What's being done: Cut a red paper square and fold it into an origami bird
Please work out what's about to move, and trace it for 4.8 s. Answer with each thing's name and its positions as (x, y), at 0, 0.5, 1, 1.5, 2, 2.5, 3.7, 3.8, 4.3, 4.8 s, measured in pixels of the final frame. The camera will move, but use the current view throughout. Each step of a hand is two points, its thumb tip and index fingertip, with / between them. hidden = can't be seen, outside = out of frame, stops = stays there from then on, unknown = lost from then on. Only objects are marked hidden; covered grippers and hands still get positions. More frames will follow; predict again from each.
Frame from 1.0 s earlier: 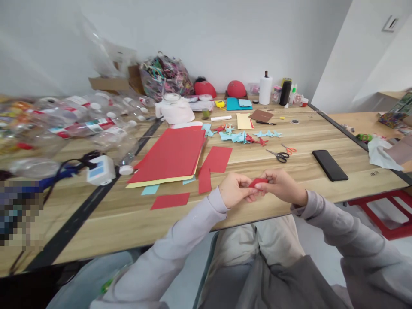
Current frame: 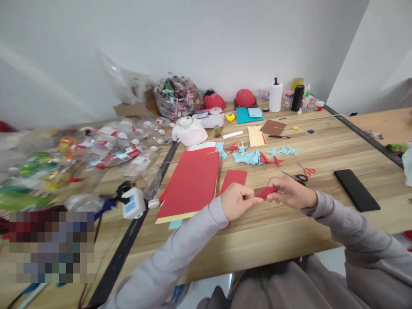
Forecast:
small folded red origami paper: (266, 192) (296, 155) (283, 152) (273, 156) (279, 165) (280, 173) (275, 165) (275, 163) (272, 176) (274, 184)
left hand: (266, 200)/(245, 207) (271, 155)/(263, 177) (279, 164)/(287, 158) (270, 158)/(275, 161) (281, 160)/(283, 170) (270, 173)/(268, 171) (272, 162)/(274, 169) (273, 163)/(274, 169) (279, 179)/(274, 185) (271, 180)/(276, 186)
right hand: (266, 201)/(271, 199) (300, 156)/(299, 155) (280, 154)/(278, 154) (271, 158)/(268, 157) (279, 160)/(281, 164) (284, 166)/(287, 171) (273, 162)/(273, 166) (272, 165)/(274, 166) (270, 179)/(274, 182) (275, 183)/(281, 185)

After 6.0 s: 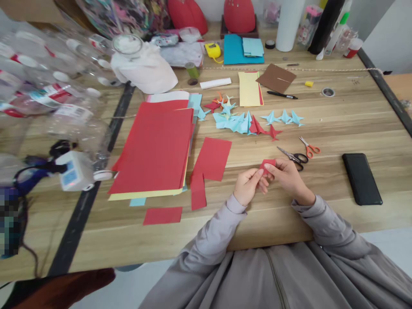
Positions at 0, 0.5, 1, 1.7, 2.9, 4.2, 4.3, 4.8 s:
small folded red origami paper: (268, 166) (269, 167) (266, 175) (263, 177) (268, 188) (265, 179) stops
left hand: (265, 169)/(267, 177) (268, 172)/(270, 178) (266, 169)/(265, 172) (261, 174)/(258, 171) (268, 181)/(267, 181) (265, 175)/(264, 171) (262, 173)/(263, 171) (263, 173)/(262, 174)
right hand: (264, 165)/(266, 172) (266, 169)/(267, 172) (266, 174)/(269, 184) (265, 176)/(264, 173) (267, 181)/(270, 184) (270, 170)/(268, 176) (269, 173)/(267, 171) (270, 171)/(269, 175)

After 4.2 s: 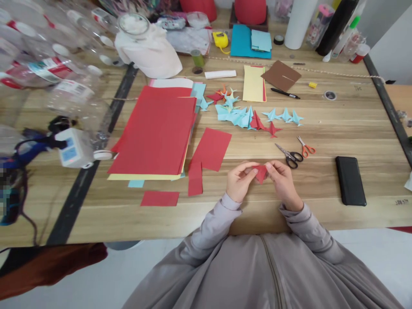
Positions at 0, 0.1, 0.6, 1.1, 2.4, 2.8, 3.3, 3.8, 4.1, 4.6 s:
small folded red origami paper: (260, 173) (260, 173) (261, 174) (261, 170) (263, 165) (262, 167) (264, 163) (263, 165) (260, 162) (259, 162)
left hand: (260, 170)/(260, 165) (258, 167)/(259, 165) (258, 167)/(257, 169) (260, 171)/(254, 160) (262, 172)/(264, 162) (261, 170)/(263, 163) (266, 181)/(262, 156) (259, 175)/(263, 165) (252, 167)/(260, 164) (252, 166)/(259, 163)
right hand: (265, 165)/(263, 170) (264, 168)/(263, 166) (265, 166)/(264, 170) (266, 164)/(266, 172) (267, 167)/(266, 162) (266, 165)/(265, 164) (271, 159)/(269, 165) (266, 164)/(266, 162) (260, 168)/(262, 164) (261, 167)/(263, 165)

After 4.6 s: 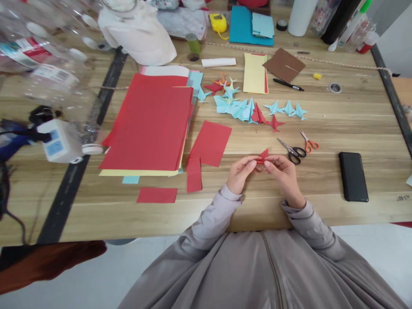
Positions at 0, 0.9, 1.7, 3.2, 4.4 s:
left hand: (254, 162)/(261, 159) (261, 167)/(257, 156) (258, 162)/(256, 151) (264, 169)/(256, 165) (260, 163)/(258, 156)
right hand: (264, 163)/(265, 161) (265, 167)/(264, 163) (265, 166)/(263, 163) (263, 164)/(266, 172) (269, 161)/(271, 173)

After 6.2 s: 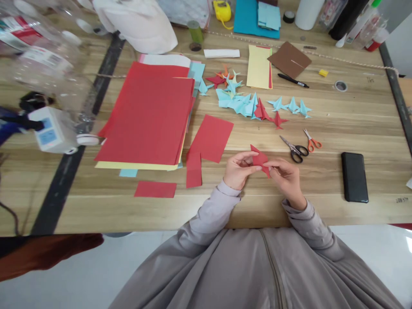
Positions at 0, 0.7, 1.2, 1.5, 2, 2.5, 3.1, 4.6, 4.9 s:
left hand: (264, 169)/(258, 155) (263, 163)/(261, 161) (266, 165)/(263, 163) (265, 164)/(251, 157) (267, 165)/(251, 157) (266, 164)/(251, 156) (265, 162)/(253, 156) stops
right hand: (267, 168)/(261, 167) (267, 164)/(268, 164) (267, 161)/(273, 163) (268, 160)/(273, 163) (268, 160)/(272, 163) (268, 160)/(271, 160) (269, 158)/(272, 159) (265, 164)/(270, 162) (266, 164)/(268, 160)

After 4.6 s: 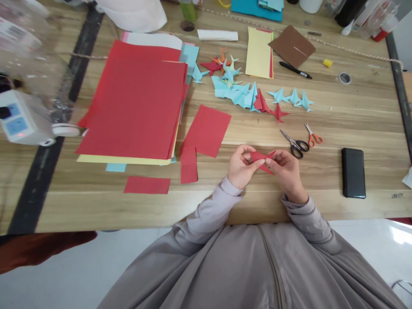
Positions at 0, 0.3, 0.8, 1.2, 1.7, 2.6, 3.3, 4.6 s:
small folded red origami paper: (263, 160) (263, 160) (263, 159) (263, 158) (262, 159) (258, 153) (274, 159) (275, 164)
left hand: (268, 160)/(254, 152) (267, 160)/(255, 152) (265, 159)/(256, 150) (265, 158)/(254, 147) (267, 161)/(256, 147) (255, 149)/(254, 146) (268, 164)/(272, 158) (267, 164)/(268, 164)
right hand: (265, 159)/(270, 158) (267, 160)/(268, 155) (268, 159)/(269, 151) (268, 159)/(271, 150) (266, 162)/(269, 153) (269, 159)/(269, 150) (275, 154)/(275, 155) (270, 161)/(275, 156)

